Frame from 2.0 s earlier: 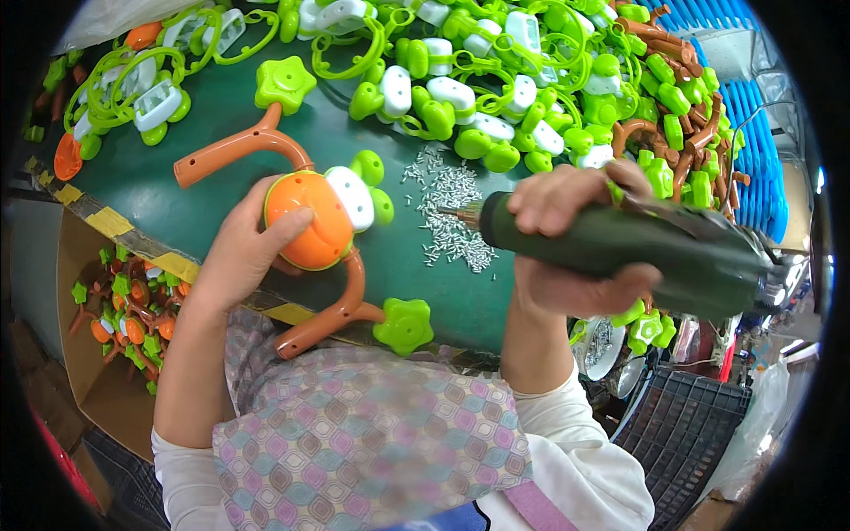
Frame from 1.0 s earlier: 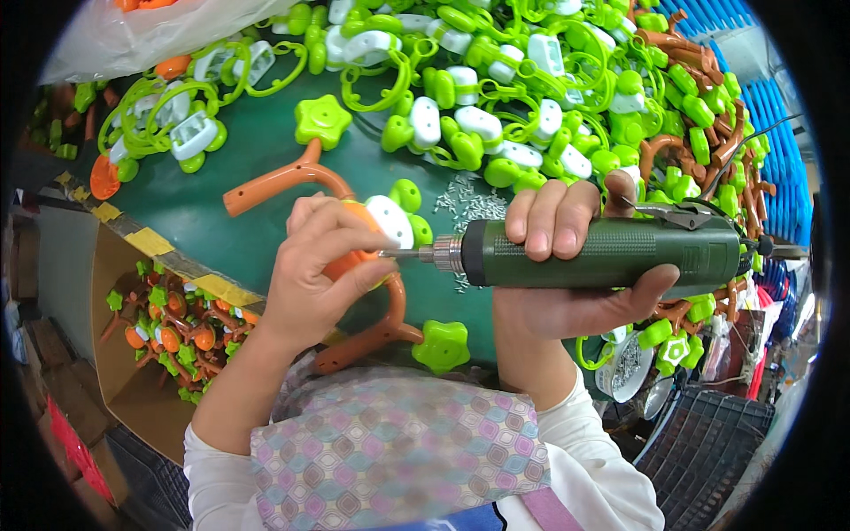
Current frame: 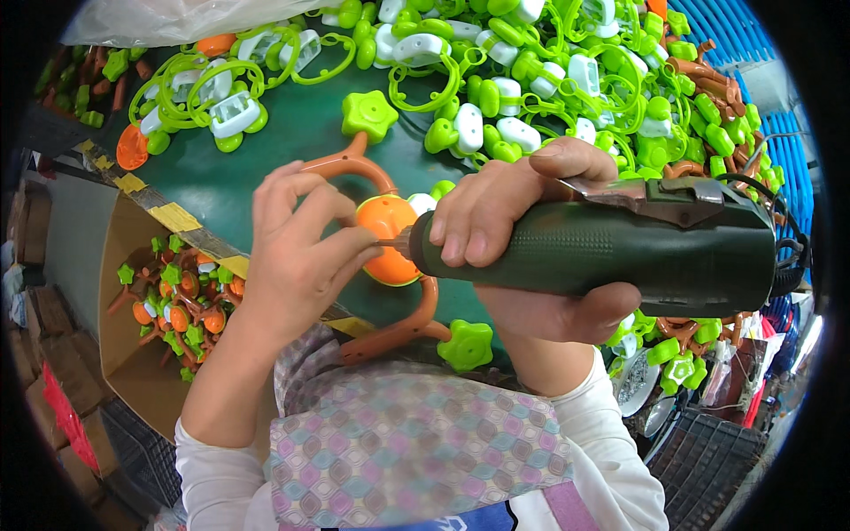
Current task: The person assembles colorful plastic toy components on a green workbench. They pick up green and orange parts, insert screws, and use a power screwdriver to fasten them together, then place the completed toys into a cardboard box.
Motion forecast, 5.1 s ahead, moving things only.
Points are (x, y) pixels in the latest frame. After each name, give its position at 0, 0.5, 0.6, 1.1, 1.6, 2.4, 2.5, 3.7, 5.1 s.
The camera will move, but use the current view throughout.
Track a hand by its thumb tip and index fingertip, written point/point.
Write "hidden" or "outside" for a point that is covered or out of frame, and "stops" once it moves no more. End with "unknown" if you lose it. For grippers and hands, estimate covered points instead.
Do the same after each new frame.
orange toy with brown branch arms: (389, 239) (375, 255) (364, 245) (402, 247) (403, 245) (403, 247) (404, 249) (394, 238) (388, 250)
dark green power screwdriver: (598, 250) (519, 222) (511, 239) (595, 192) (584, 178) (533, 108) (535, 114) (616, 201) (550, 187)
left hand: (353, 251)/(364, 235) (381, 225)/(389, 212) (379, 225)/(387, 216) (396, 236)/(392, 221) (396, 236)/(393, 192) (425, 271)/(387, 207) (424, 271)/(387, 207) (404, 257)/(409, 228) (408, 269)/(393, 209)
right hand: (655, 336)/(543, 120) (451, 332)/(383, 191) (433, 334)/(371, 204) (647, 306)/(522, 97) (648, 285)/(526, 87) (479, 175)/(411, 112) (472, 180)/(408, 114) (631, 232)/(564, 148) (515, 250)/(427, 163)

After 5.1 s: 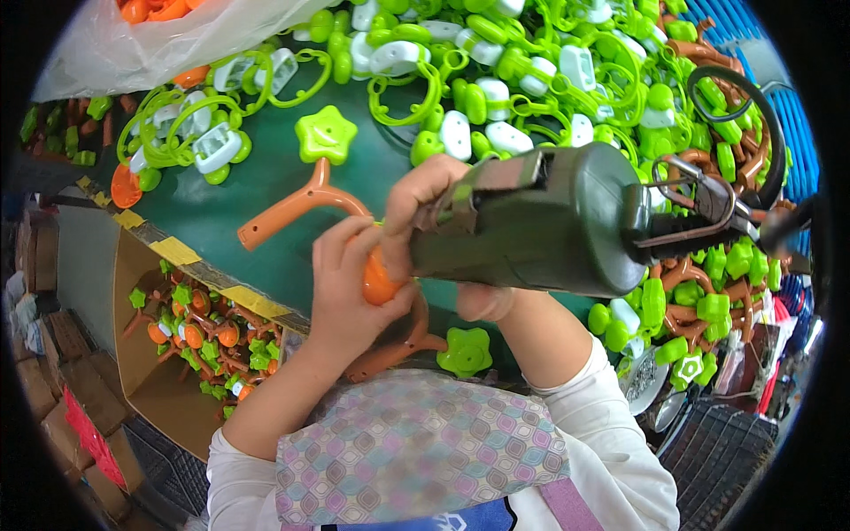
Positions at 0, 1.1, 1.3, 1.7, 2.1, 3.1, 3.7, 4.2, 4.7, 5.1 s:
orange toy with brown branch arms: (382, 272) (152, 347) hidden hidden hidden hidden hidden hidden hidden hidden
dark green power screwdriver: (531, 223) (659, 264) (664, 253) (664, 253) (664, 253) (658, 244) (568, 398) (480, 338) (535, 285) (643, 324)
green ring with white head: hidden hidden hidden hidden hidden (370, 268) (378, 279) (356, 258) (386, 276) (388, 279)
left hand: (405, 288)/(383, 232) (154, 347)/(129, 351) (175, 347)/(145, 349) (308, 108)/(311, 83) (321, 30)/outside (386, 319)/(395, 266) (407, 319)/(416, 283) (413, 314)/(424, 283) (415, 326)/(424, 289) (414, 322)/(423, 277)
right hand: (489, 301)/(404, 197) (678, 241)/(706, 243) (555, 200)/(574, 183) (473, 222)/(479, 197) (503, 252)/(513, 229) (631, 244)/(643, 237) (558, 471)/(485, 301) (449, 434)/(378, 286) (527, 376)/(431, 251) (657, 409)/(530, 187)

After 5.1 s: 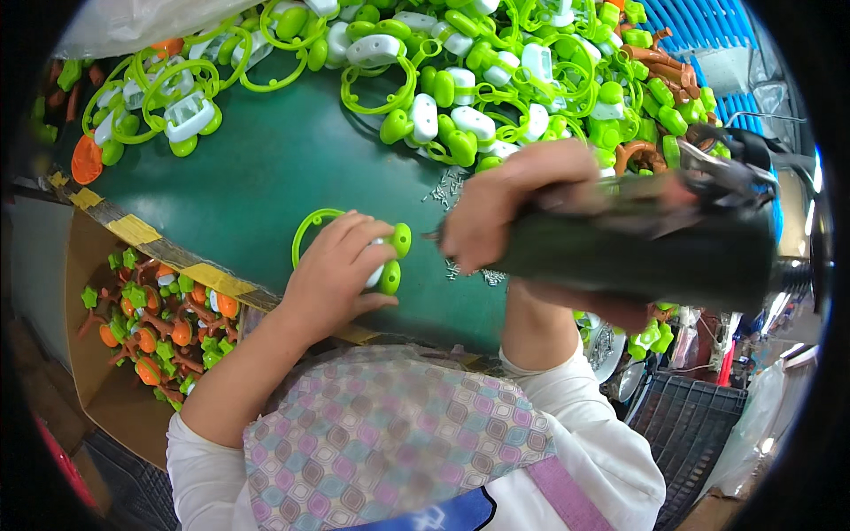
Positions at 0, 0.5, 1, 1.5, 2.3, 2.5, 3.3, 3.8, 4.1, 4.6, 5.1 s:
dark green power screwdriver: (624, 246) (612, 261) (609, 235) stops
green ring with white head: (356, 252) (360, 241) (342, 225) (354, 212) (359, 196) (365, 195) (384, 205) (375, 192) (375, 199) (358, 174) (347, 173)
brown branch with green star: hidden hidden hidden hidden hidden hidden hidden hidden (65, 115) (204, 239) (248, 216)
left hand: (380, 297)/(393, 247) (388, 289)/(333, 179) (361, 220)/(303, 165) (310, 234)/(318, 233) (307, 212)/(313, 206) (207, 132)/(210, 122) unknown
right hand: (647, 325)/(522, 136) (636, 262)/(597, 227) (417, 293)/(430, 268) (341, 291)/(344, 265) (353, 264)/(348, 247) (363, 257)/(355, 240) (376, 269)/(369, 253) (370, 261)/(363, 244) (372, 267)/(366, 251) (353, 243)/(349, 227) (335, 247)/(340, 239)

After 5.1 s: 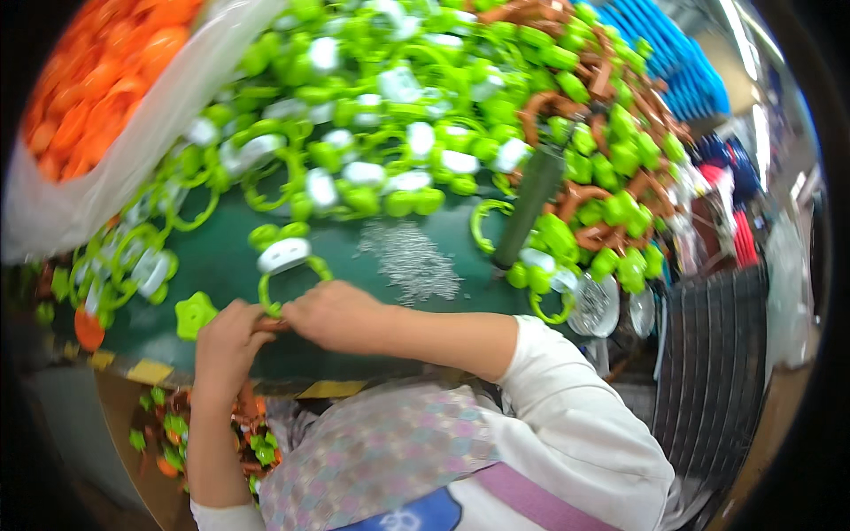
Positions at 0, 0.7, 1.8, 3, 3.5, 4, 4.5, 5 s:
green ring with white head: (288, 263) (326, 273) (318, 292) (313, 285) (321, 284) (321, 294) (261, 283) (311, 337)
brown branch with green star: (228, 329) (273, 337) (259, 336) (245, 339) (242, 337) (240, 361) (185, 407) (296, 413)
brown branch with green star: hidden hidden (449, 318) (389, 276) (397, 274) (397, 270) (359, 234) (338, 238)
left hand: (269, 338)/(262, 317) (309, 343)/(309, 308) (325, 350)/(320, 338) (330, 295)/(327, 281) (328, 286)/(325, 285) (321, 294)/(317, 293) (301, 290)/(296, 300) (323, 309)/(308, 276)
right hand: (306, 325)/(307, 317) (346, 337)/(343, 326) (466, 302)/(442, 286) (393, 263)/(367, 278) (379, 280)/(378, 267) (371, 276)/(346, 275) (364, 240)/(367, 226) (354, 252)/(363, 237)

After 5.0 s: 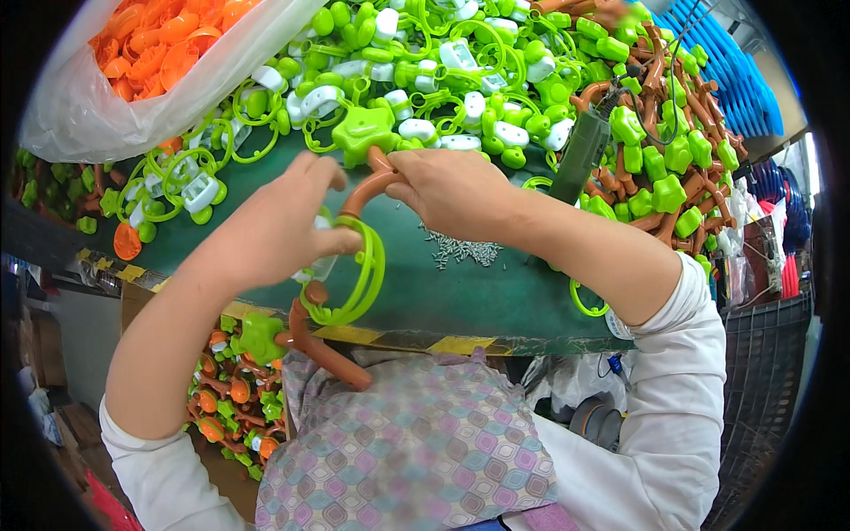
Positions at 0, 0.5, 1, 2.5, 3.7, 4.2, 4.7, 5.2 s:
green ring with white head: (335, 265) (317, 281) (332, 285) (329, 295) (333, 302) (311, 300) (303, 279) (322, 294)
brown branch with green star: (300, 340) (289, 355) (297, 347) (309, 365) (320, 374) (311, 371) (303, 338) (305, 347)
brown branch with green star: (381, 178) (375, 188) (380, 192) (389, 214) (372, 221) (378, 215) (385, 221) (387, 231)
left hand: (351, 233)/(343, 201) (358, 211)/(351, 214) (370, 204)/(358, 207) (369, 222)/(367, 203) (368, 231)/(352, 228) (358, 226)/(357, 237) (367, 220)/(368, 225) (371, 236)/(365, 218)
right hand: (394, 192)/(406, 183) (406, 206)/(404, 192) (390, 205)/(406, 194) (411, 226)/(418, 212) (380, 234)/(386, 229) (400, 231)/(390, 212) (621, 158)/(646, 151) (599, 153)/(562, 134)

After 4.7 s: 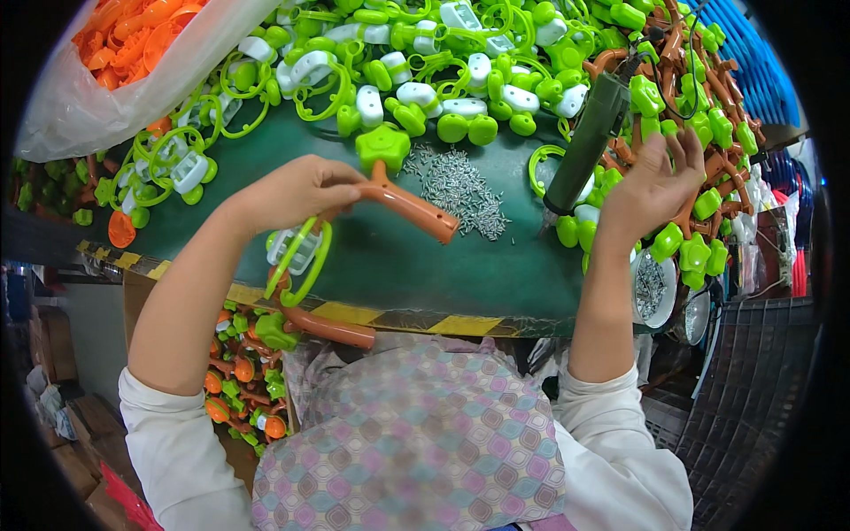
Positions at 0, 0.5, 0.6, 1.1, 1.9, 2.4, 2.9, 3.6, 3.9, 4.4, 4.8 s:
dark green power screwdriver: (587, 143) (595, 132) (569, 123) (480, 101) (535, 133) (601, 163) (588, 150) (595, 168) stops
green ring with white head: (296, 256) (316, 271) (316, 272) (319, 281) (320, 289) (314, 276) (320, 276) (306, 249) (314, 226) (302, 180) (302, 182)
brown branch with green star: (297, 319) (300, 327) (298, 328) (296, 326) (296, 331) (295, 329) (295, 328) (330, 306) (329, 315) (217, 210) (231, 215)
brown branch with green star: (382, 191) (385, 202) (383, 202) (385, 210) (383, 206) (380, 202) (388, 187) (372, 144) (359, 146) (392, 138) (388, 135)
left hand: (363, 191)/(365, 196) (368, 208)/(362, 189) (368, 213)/(365, 190) (372, 223)/(372, 200) (374, 220)/(364, 203) (363, 216)/(357, 199) (370, 203)/(359, 193) (343, 159)/(331, 139) (320, 239)/(297, 192) (305, 222)/(311, 188) (303, 221)/(297, 205)
right hand: (641, 129)/(667, 123) (618, 122)/(576, 99) (636, 106)/(552, 65) (531, 114)/(422, 92) (644, 175)/(487, 58) (666, 157)/(580, 119) (655, 145)/(561, 117) (391, 172)/(387, 123) (378, 170)/(378, 129) (398, 163)/(405, 127) (395, 169)/(400, 124)

